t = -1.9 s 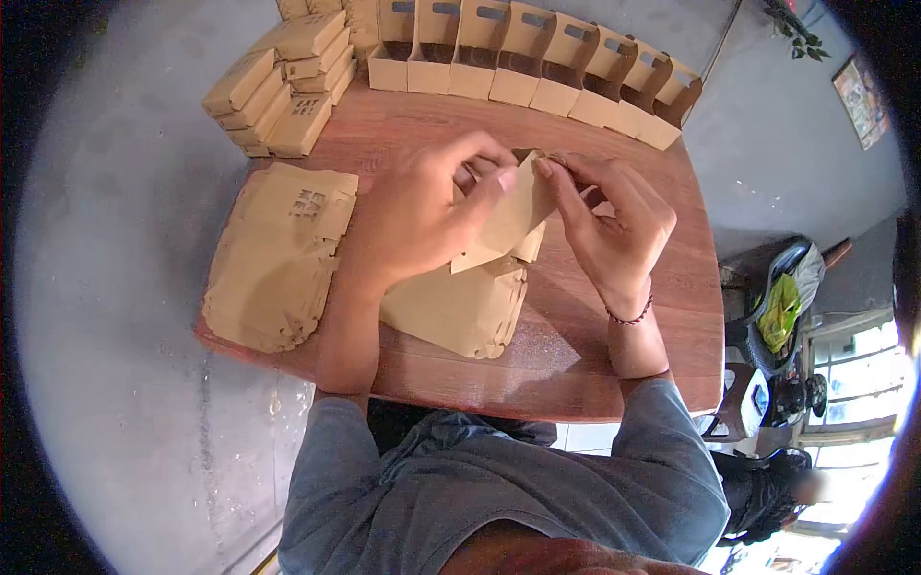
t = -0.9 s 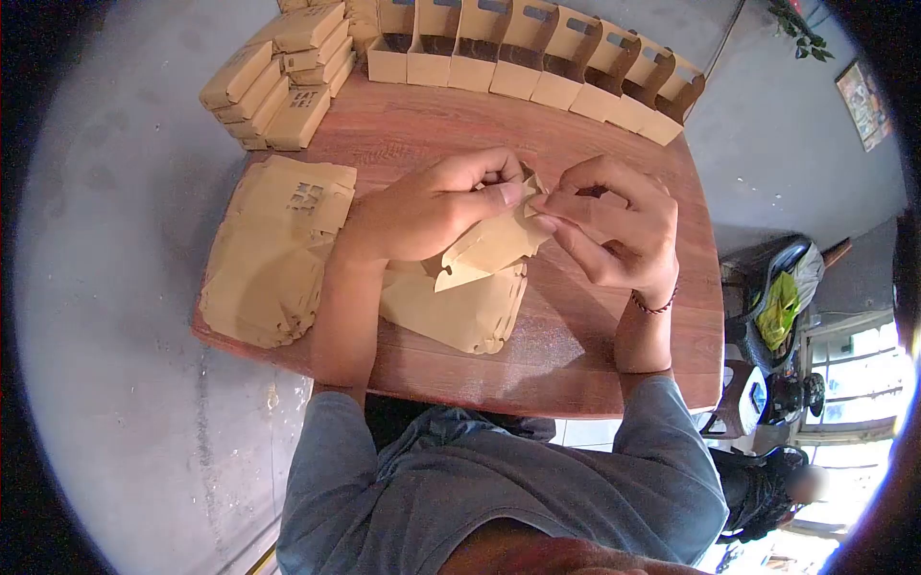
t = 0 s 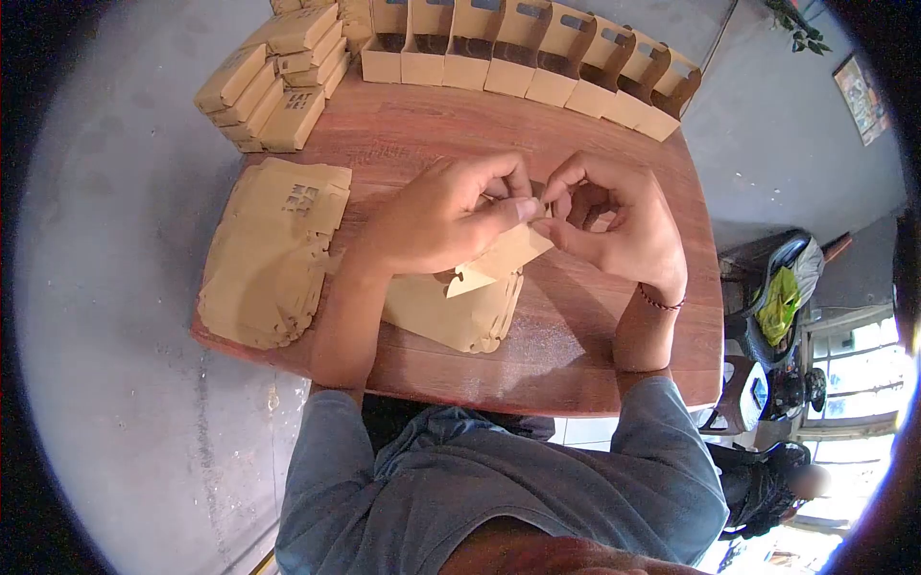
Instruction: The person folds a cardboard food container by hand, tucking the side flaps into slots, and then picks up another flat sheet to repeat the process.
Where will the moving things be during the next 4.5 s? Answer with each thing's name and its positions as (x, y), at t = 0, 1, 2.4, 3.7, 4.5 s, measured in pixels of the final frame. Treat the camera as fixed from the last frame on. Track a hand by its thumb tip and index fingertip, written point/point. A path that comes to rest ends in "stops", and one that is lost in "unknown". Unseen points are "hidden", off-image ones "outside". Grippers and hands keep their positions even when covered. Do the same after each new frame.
brown cardboard food container: (499, 252) (439, 139) (546, 182) (565, 183) (553, 169)
left hand: (530, 210)/(515, 210) (496, 204)/(516, 191) (502, 144)/(512, 134) (484, 181)/(534, 157) (538, 187)/(551, 128)
right hand: (551, 222)/(549, 203) (512, 224)/(532, 199) (554, 164)/(539, 149) (559, 168)/(557, 141) (574, 154)/(564, 142)

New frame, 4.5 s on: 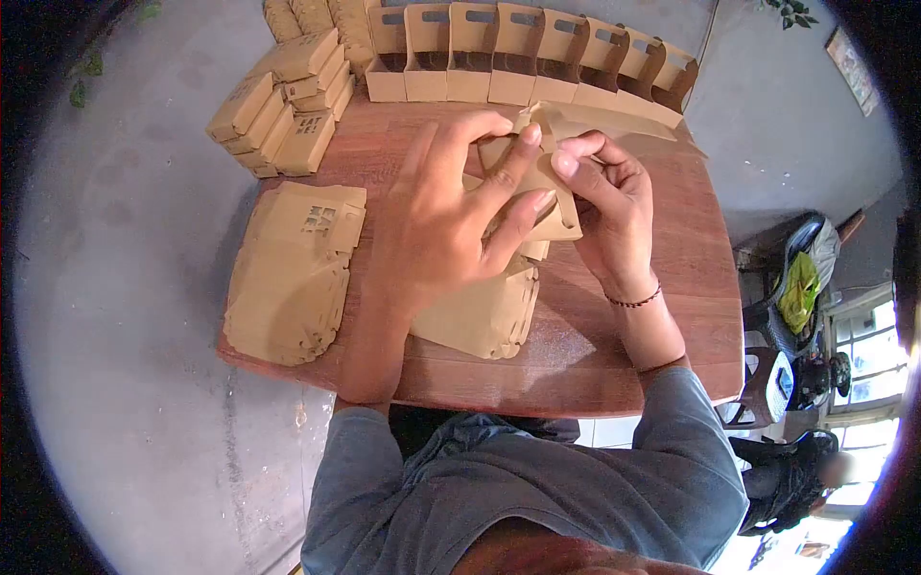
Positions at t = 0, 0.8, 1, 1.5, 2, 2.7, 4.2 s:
brown cardboard food container: (547, 175) (591, 185) (576, 181) (517, 130) (562, 188) (540, 199) (521, 226)
left hand: (535, 194)/(540, 137) (506, 160)/(512, 143) (485, 153)/(477, 151) (404, 118)/(377, 153) (528, 193)/(516, 138) (510, 175)/(499, 165) (496, 186)/(487, 179)
right hand: (566, 159)/(556, 149) (551, 213)/(570, 157) (545, 205)/(561, 155) (662, 145)/(611, 161) (577, 159)/(582, 170) (540, 174)/(548, 166) (527, 184)/(522, 178)

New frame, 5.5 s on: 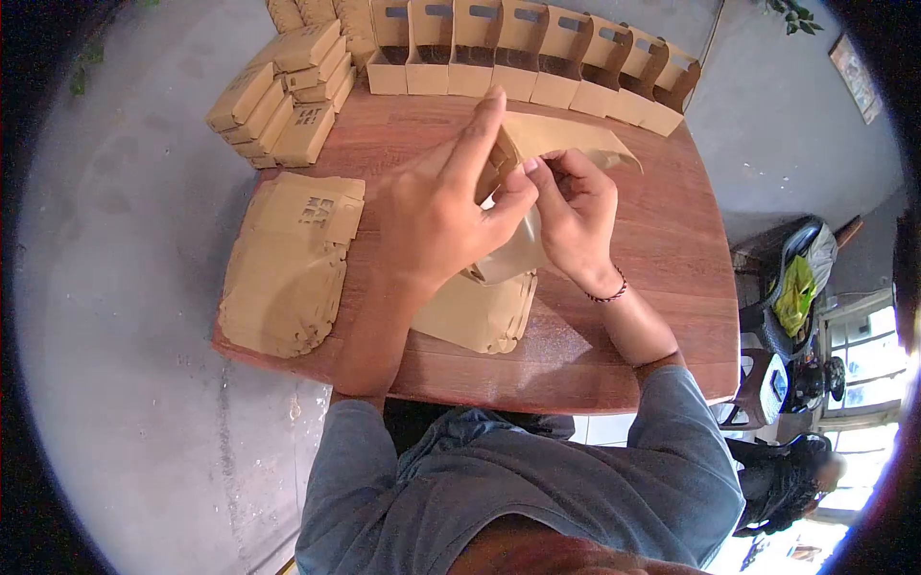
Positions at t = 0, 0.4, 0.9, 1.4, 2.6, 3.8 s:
brown cardboard food container: (521, 201) (506, 201) (457, 179) (510, 177) (501, 200) (493, 219)
left hand: (500, 173)/(504, 92) (442, 126)/(452, 81) (343, 100)/(352, 70) (425, 113)/(404, 94) (515, 163)/(519, 140) (516, 165)/(499, 134)
right hand: (524, 162)/(514, 163) (493, 198)/(493, 190) (570, 145)/(599, 133) (569, 136)/(580, 128) (541, 173)/(558, 180) (525, 170)/(531, 139)

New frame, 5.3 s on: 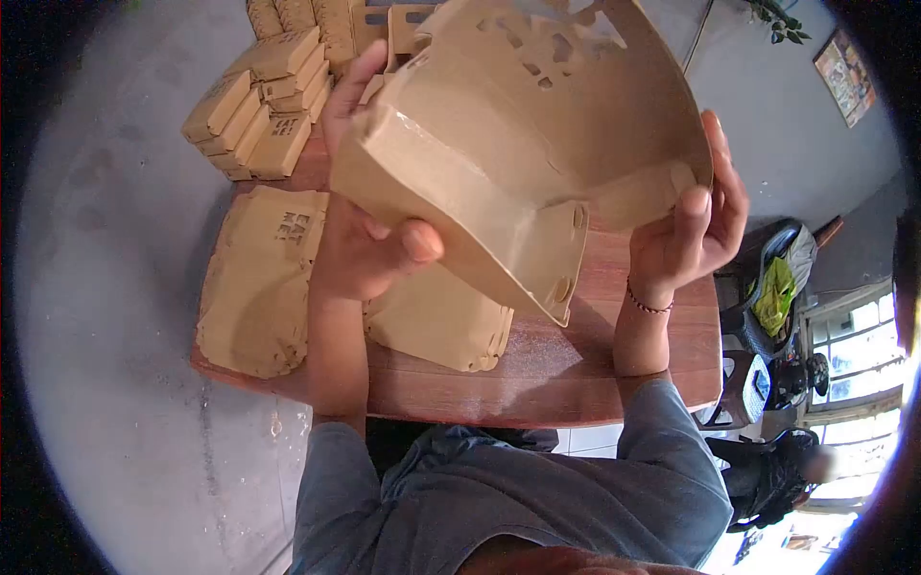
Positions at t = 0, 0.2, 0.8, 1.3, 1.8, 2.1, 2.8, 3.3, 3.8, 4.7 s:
brown cardboard food container: (525, 158) (499, 155) (455, 160) (438, 162) (425, 170) (402, 169) (458, 179) (550, 168) (540, 219) (515, 196)
left hand: (437, 241)/(373, 59) (431, 229)/(370, 68) (418, 165)/(362, 86) (400, 138)/(340, 97) (395, 148)/(324, 109) (328, 145)/(331, 111) (458, 158)/(471, 116) (336, 192)/(464, 79) (443, 283)/(434, 145) (393, 113)/(458, 126)
right hand: (692, 190)/(711, 141) (625, 254)/(678, 195) (533, 275)/(566, 246) (530, 267)/(548, 247) (511, 271)/(529, 255) (468, 289)/(475, 271) (505, 243)/(584, 114) (601, 161)/(649, 77) (676, 248)/(657, 106) (634, 164)/(565, 112)

